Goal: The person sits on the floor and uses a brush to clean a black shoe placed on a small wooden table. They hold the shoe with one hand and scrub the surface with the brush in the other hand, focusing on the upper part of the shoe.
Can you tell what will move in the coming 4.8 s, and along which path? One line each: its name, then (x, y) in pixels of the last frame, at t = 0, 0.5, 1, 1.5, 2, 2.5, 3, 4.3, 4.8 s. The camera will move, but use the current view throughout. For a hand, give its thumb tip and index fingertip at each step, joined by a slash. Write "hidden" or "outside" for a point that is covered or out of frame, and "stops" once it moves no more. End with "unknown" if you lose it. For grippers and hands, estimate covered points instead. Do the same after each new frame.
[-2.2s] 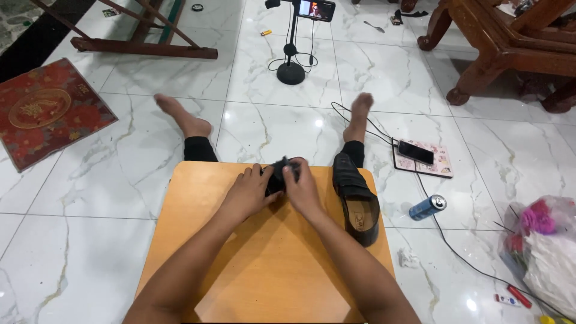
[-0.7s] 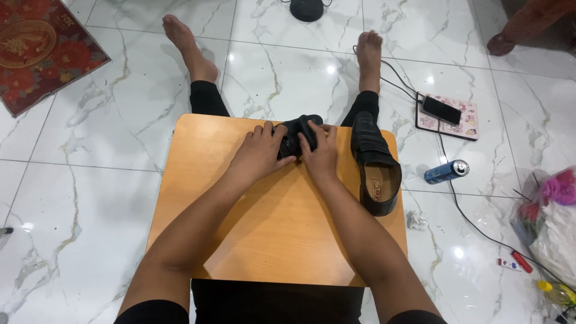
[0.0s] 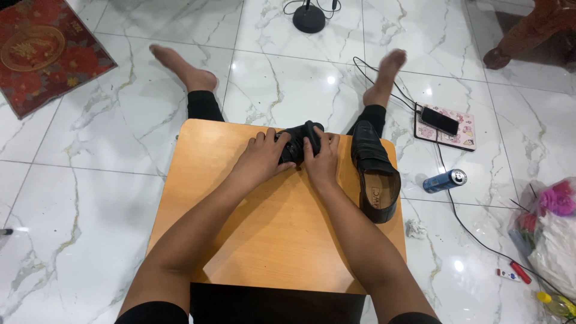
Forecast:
left hand: (290, 163)/(284, 138) (290, 165)/(285, 137) (150, 74)/(159, 94) (182, 72)/(194, 94) (177, 74)/(191, 93) (168, 77)/(191, 81) (181, 77)/(200, 71) (288, 162)/(272, 133) (288, 161)/(274, 132)

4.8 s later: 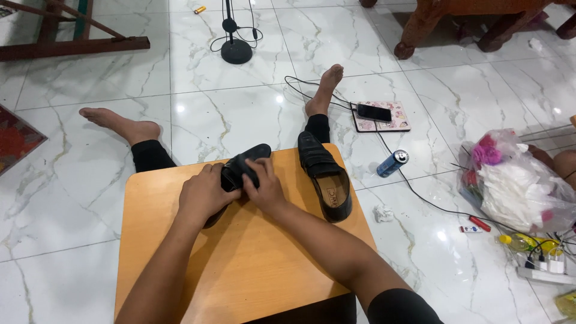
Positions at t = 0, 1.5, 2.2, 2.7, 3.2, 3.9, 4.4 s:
black leather loafer: (229, 181) (223, 191) (223, 191) (223, 191) (223, 191) (223, 191) (228, 186)
black shoe brush: (246, 171) (259, 166) (258, 166) (252, 171) (249, 175) (254, 168) (249, 166)
left hand: (238, 193)/(219, 169) (103, 179)/(136, 160) (99, 178)/(120, 168) (97, 179)/(122, 167) (100, 178)/(121, 166) (167, 163)/(180, 155) (222, 185)/(227, 166)
right hand: (244, 177)/(245, 161) (256, 170)/(259, 159) (255, 168)/(258, 157) (249, 176)/(250, 161) (247, 180)/(246, 164) (254, 173)/(254, 156) (249, 171)/(247, 156)

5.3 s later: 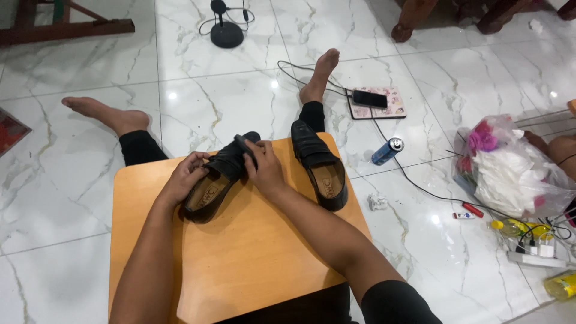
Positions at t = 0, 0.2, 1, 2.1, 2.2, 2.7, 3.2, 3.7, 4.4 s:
black shoe brush: (245, 150) (232, 159) (240, 157) (241, 159) (244, 156) (237, 160) (236, 162) stops
left hand: (207, 170)/(211, 158) (206, 169)/(211, 156) (207, 171)/(213, 158) (209, 170)/(214, 158) (208, 172)/(213, 158) (196, 164)/(202, 151) (192, 158)/(191, 148) (205, 177)/(212, 162) (204, 171)/(211, 162)
right hand: (246, 155)/(244, 141) (238, 165)/(232, 150) (241, 163)/(237, 148) (244, 163)/(241, 151) (244, 161)/(243, 148) (240, 166)/(237, 152) (239, 165)/(235, 154) (240, 169)/(237, 156) (240, 170)/(238, 157)

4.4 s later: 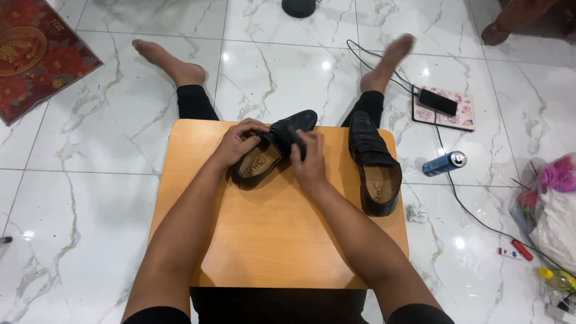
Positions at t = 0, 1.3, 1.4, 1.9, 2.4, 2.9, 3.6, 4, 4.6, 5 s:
black shoe brush: (294, 140) (302, 128) (302, 129) (301, 132) (295, 140) (297, 131) (298, 134) stops
left hand: (260, 138)/(268, 131) (260, 141)/(268, 132) (261, 141)/(267, 132) (260, 146)/(269, 133) (255, 140)/(263, 127) (252, 133)/(258, 122) (253, 140)/(262, 125) (250, 142)/(262, 126) stops
right hand: (296, 145)/(297, 131) (302, 133)/(304, 121) (303, 134)/(304, 123) (302, 137)/(305, 125) (297, 147)/(296, 133) (292, 138)/(302, 119) (293, 141)/(294, 122) stops

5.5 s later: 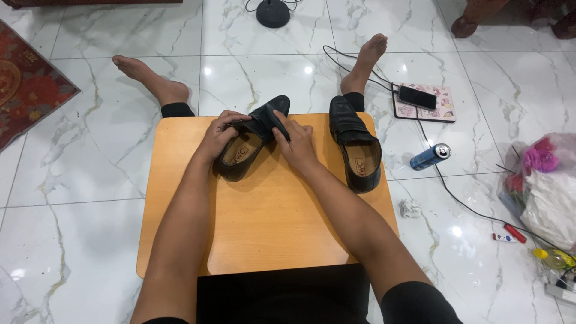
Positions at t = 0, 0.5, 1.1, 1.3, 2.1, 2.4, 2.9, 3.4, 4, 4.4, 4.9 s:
black shoe brush: (276, 122) (273, 126) (278, 124) (272, 125) (275, 125) (278, 124) (277, 122) (268, 132) (268, 131) (273, 130) (218, 159)
right hand: (274, 129)/(274, 108) (270, 137)/(270, 115) (275, 129)/(275, 108) (270, 135)/(269, 115) (274, 134)/(273, 113) (275, 132)/(275, 111) (276, 132)/(275, 110) (268, 142)/(266, 121) (268, 142)/(266, 121) (270, 139)/(269, 119) (228, 183)/(208, 156)

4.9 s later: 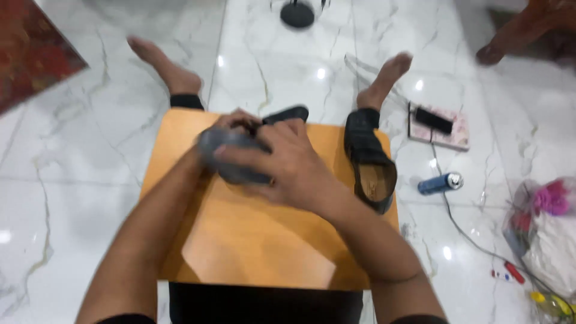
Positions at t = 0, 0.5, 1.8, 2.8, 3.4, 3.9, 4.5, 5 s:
black shoe brush: (232, 157) (243, 167) outside (262, 1) (260, 9) (285, 91) (289, 123) (293, 124)
left hand: (247, 129)/(258, 123) (241, 129)/(256, 118) (267, 138)/(272, 111) (264, 136)/(266, 111) (262, 137)/(266, 112) (263, 136)/(265, 112) (261, 139)/(263, 114) (259, 138)/(261, 115)
right hand: (240, 182)/(223, 153) (257, 189)/(238, 158) outside outside (267, 1)/outside (284, 99)/(294, 67) (289, 135)/(292, 110) (292, 133)/(294, 111)

